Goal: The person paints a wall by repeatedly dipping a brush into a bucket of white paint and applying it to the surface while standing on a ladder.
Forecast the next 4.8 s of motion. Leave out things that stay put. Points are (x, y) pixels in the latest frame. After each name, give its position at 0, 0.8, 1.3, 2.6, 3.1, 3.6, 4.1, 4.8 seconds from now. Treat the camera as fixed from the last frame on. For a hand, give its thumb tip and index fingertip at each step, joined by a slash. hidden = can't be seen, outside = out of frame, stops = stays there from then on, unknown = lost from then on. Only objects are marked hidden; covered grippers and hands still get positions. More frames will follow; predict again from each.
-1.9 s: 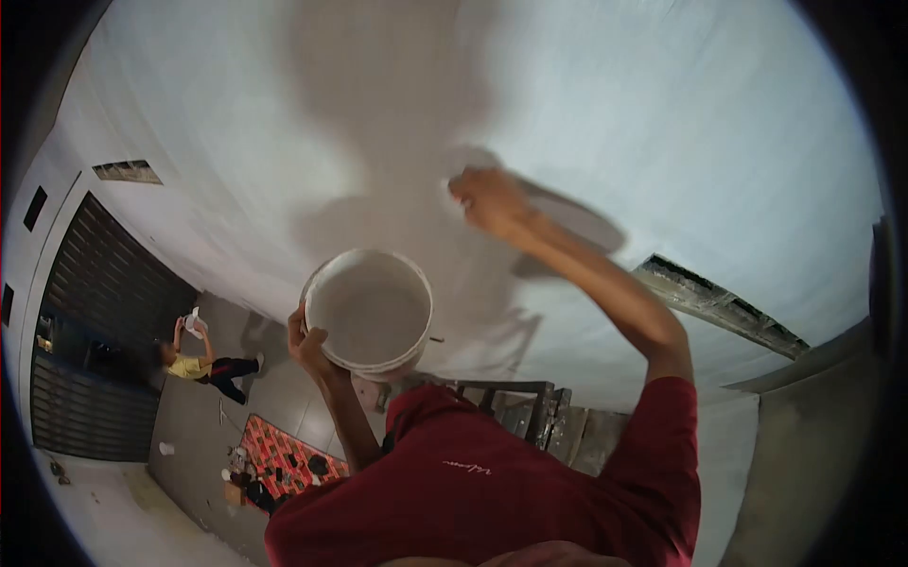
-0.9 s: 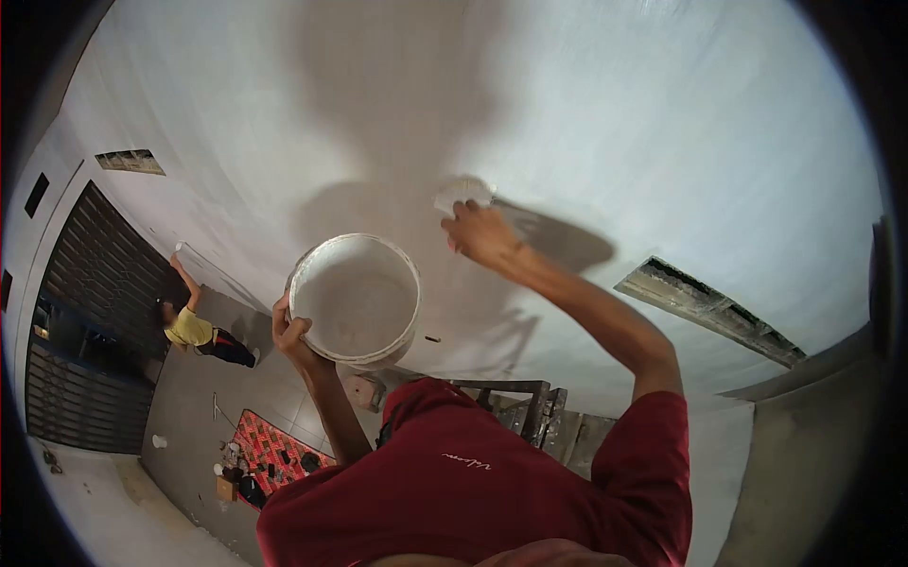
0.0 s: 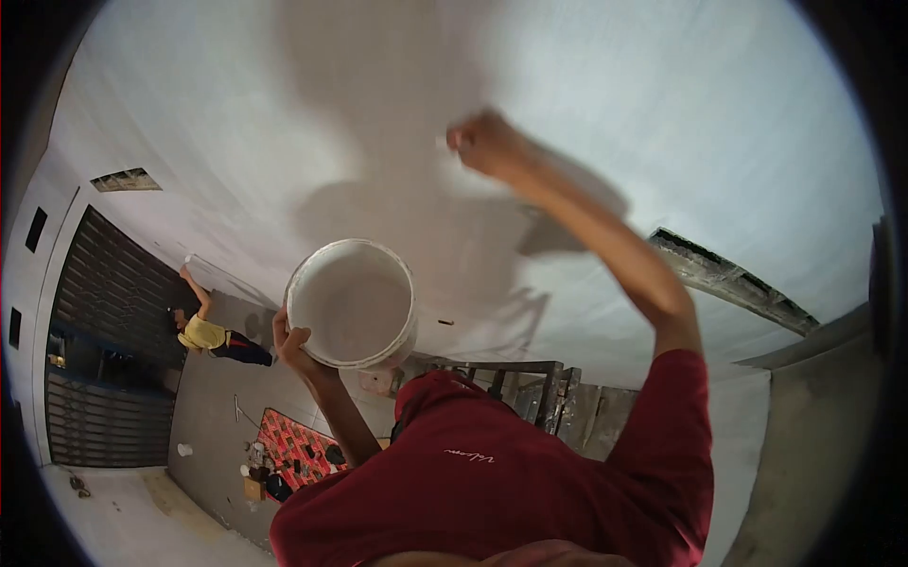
white plastic paint bucket: (350, 305) (358, 299) (376, 293) (439, 293) (452, 292) (422, 264) (477, 275) (471, 271)
wide paintbrush with red-tipped handle: (447, 142) (453, 189) hidden (532, 276) (571, 283) (603, 274) (515, 276) (525, 246)
left hand: (305, 332)/(299, 300) (309, 324)/(306, 293) (323, 319)/(323, 290) (385, 295)/(389, 267) (396, 289)/(402, 257) (349, 275)/(362, 254) (422, 287)/(420, 242) (423, 273)/(419, 238)
right hand: (463, 151)/(455, 151) (448, 219)/(448, 209) (439, 43)/(445, 26) (567, 303)/(562, 299) (612, 296)/(608, 290) (632, 313)/(620, 295) (545, 298)/(539, 282) (568, 248)/(561, 236)

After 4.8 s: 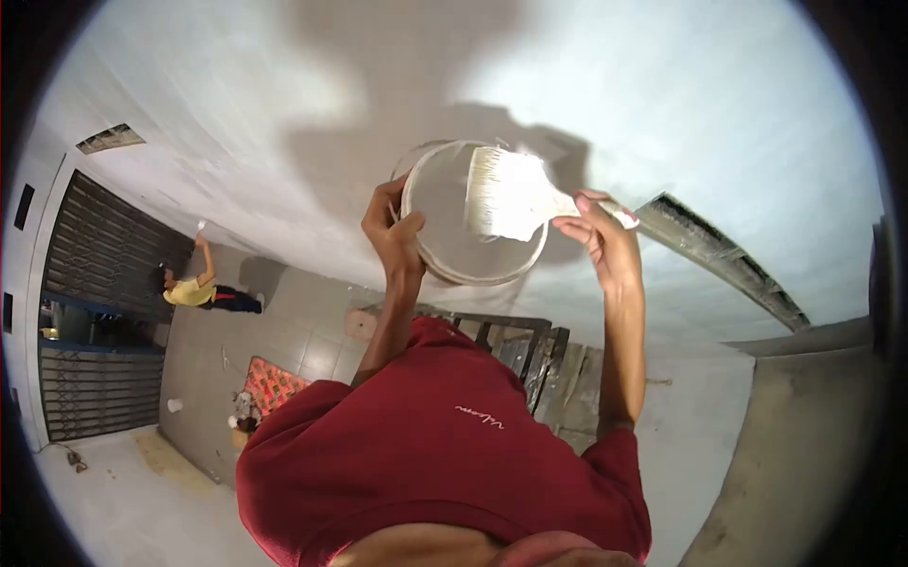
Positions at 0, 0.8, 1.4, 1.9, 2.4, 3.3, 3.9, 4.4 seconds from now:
left hand: (416, 220)/(413, 182) (405, 219)/(407, 188) (406, 218)/(407, 185) (405, 217)/(406, 182) (404, 217)/(407, 178) (406, 216)/(411, 176) (396, 218)/(401, 178) (391, 216)/(395, 178)

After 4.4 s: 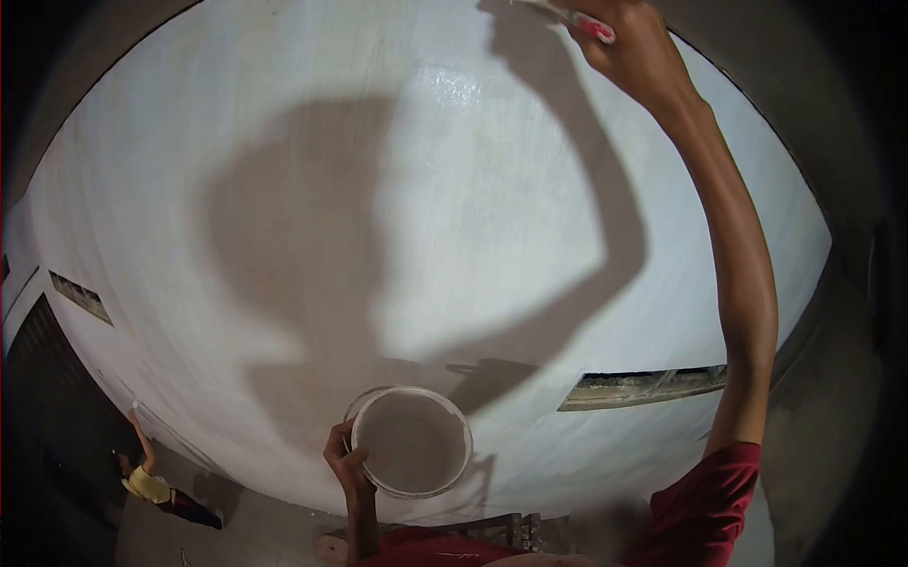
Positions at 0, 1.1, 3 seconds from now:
white plastic paint bucket: (411, 442) (411, 441) (365, 445)
wide paintbrush with red-tipped handle: (556, 13) (413, 233) (407, 142)
left hand: (362, 454)/(360, 424) (363, 454)/(361, 425) (322, 468)/(311, 437)
right hand: (578, 20)/(556, 9) (433, 267)/(427, 256) (408, 183)/(410, 167)

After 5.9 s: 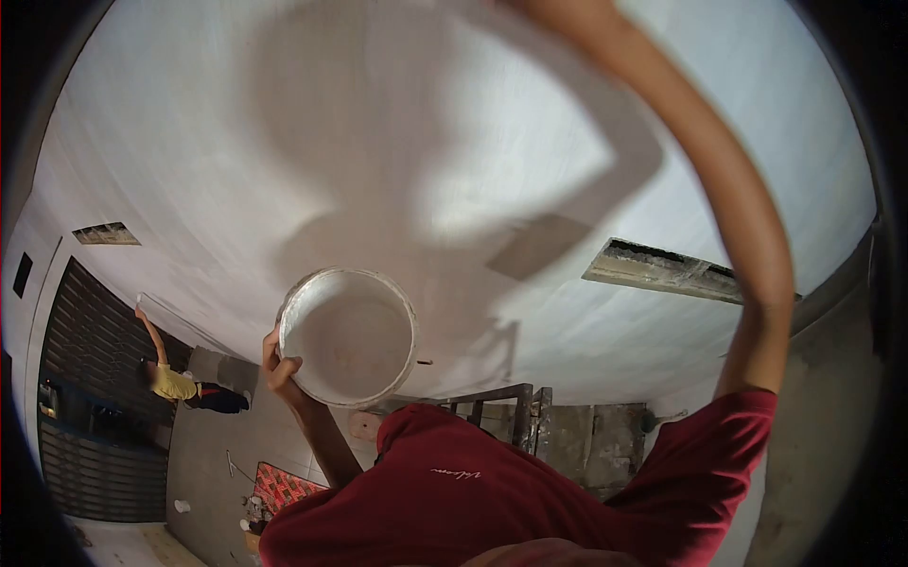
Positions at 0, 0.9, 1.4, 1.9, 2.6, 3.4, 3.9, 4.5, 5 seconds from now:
white plastic paint bucket: (348, 337) (391, 334) (409, 342) (412, 340) (409, 333) (365, 333) (356, 343) (374, 343) (375, 337)
wide paintbrush with red-tipped handle: hidden (519, 298) (395, 348) (398, 358) (398, 363) (382, 339) (377, 342) (390, 345) (385, 342)
left hand: (290, 360)/(291, 324) (341, 343)/(341, 308) (360, 348)/(362, 314) (364, 346)/(366, 312) (364, 342)/(361, 309) (324, 339)/(318, 317) (316, 343)/(311, 316) (327, 345)/(324, 313) (328, 340)/(329, 308)
right hand: (467, 2)/(480, 2) (529, 321)/(530, 308) (410, 360)/(406, 353) (424, 356)/(408, 351) (425, 360)/(413, 352) (523, 440)/(562, 423) (519, 428)/(548, 431) (525, 425)/(560, 421) (523, 424)/(555, 419)

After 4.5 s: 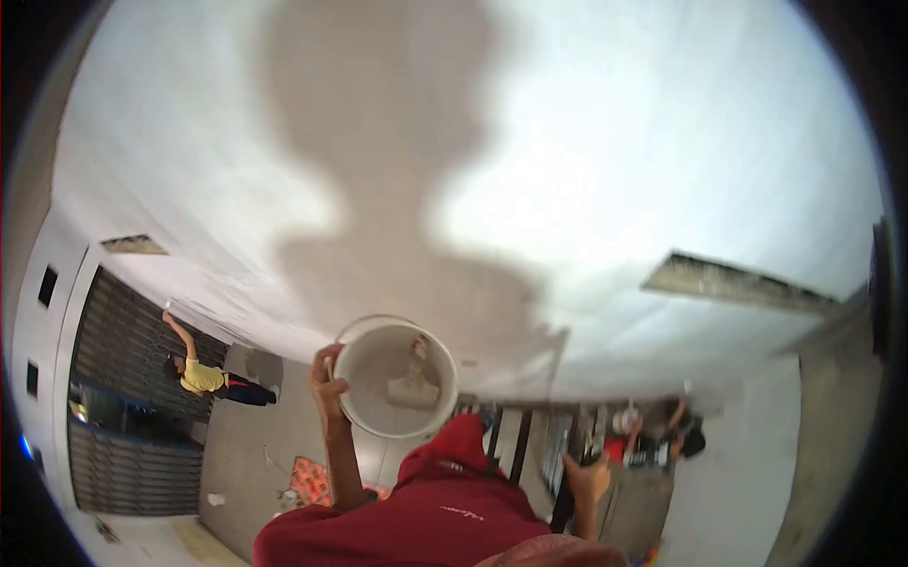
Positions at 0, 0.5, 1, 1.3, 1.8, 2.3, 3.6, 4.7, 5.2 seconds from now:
white plastic paint bucket: (396, 380) (394, 384) (371, 380) (361, 399) (353, 395) (356, 395) (392, 366) (412, 365) (423, 365)
wide paintbrush with red-tipped handle: (414, 383) (405, 390) (395, 374) (381, 399) (375, 392) (380, 394) (408, 367) (421, 369) (428, 370)
left hand: (340, 386)/(336, 347) (337, 388)/(338, 349) (319, 390)/(302, 358) (307, 411)/(292, 382) (306, 409)/(294, 378) (310, 410)/(296, 377) (358, 366)/(353, 354) unknown
right hand: (566, 458)/(604, 453) (563, 461)/(598, 453) (569, 436)/(607, 430) (567, 439)/(601, 438) (566, 439)/(602, 435) (567, 438)/(600, 441) (574, 444)/(599, 433) unknown

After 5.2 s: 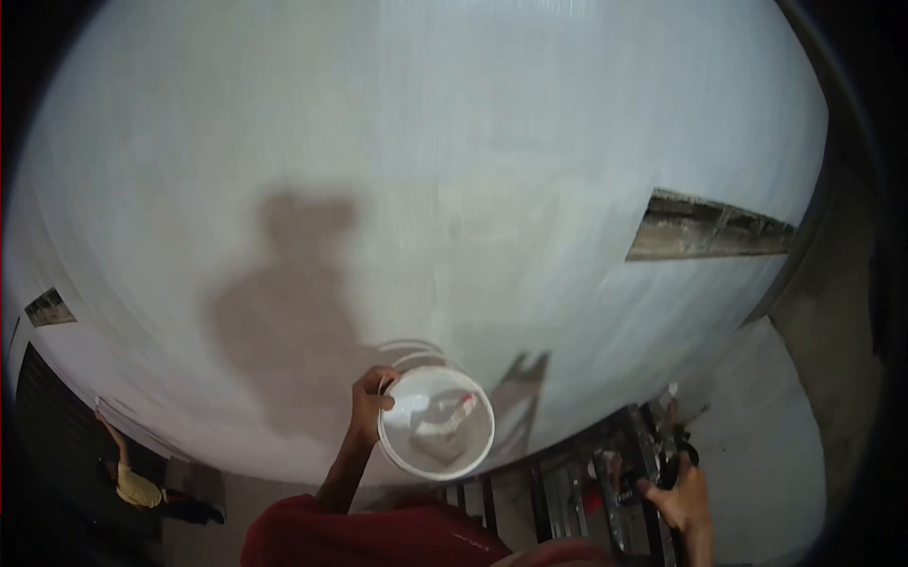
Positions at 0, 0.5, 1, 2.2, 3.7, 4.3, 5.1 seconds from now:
white plastic paint bucket: (436, 422) (428, 429) (451, 443) (442, 381) (424, 420) (434, 423) hidden
wide paintbrush with red-tipped handle: (445, 428) (436, 424) (441, 443) (514, 320) (584, 298) (585, 215) hidden
left hand: (389, 409)/(396, 381) (378, 438)/(371, 409) (407, 448)/(394, 421) (395, 394)/(375, 369) (378, 434)/(363, 408) (386, 440)/(373, 413) unknown
right hand: (644, 488)/(674, 459) (623, 453)/(654, 416) (461, 430)/(460, 429) (545, 352)/(542, 347) (596, 300)/(600, 313) (584, 234)/(587, 264) unknown

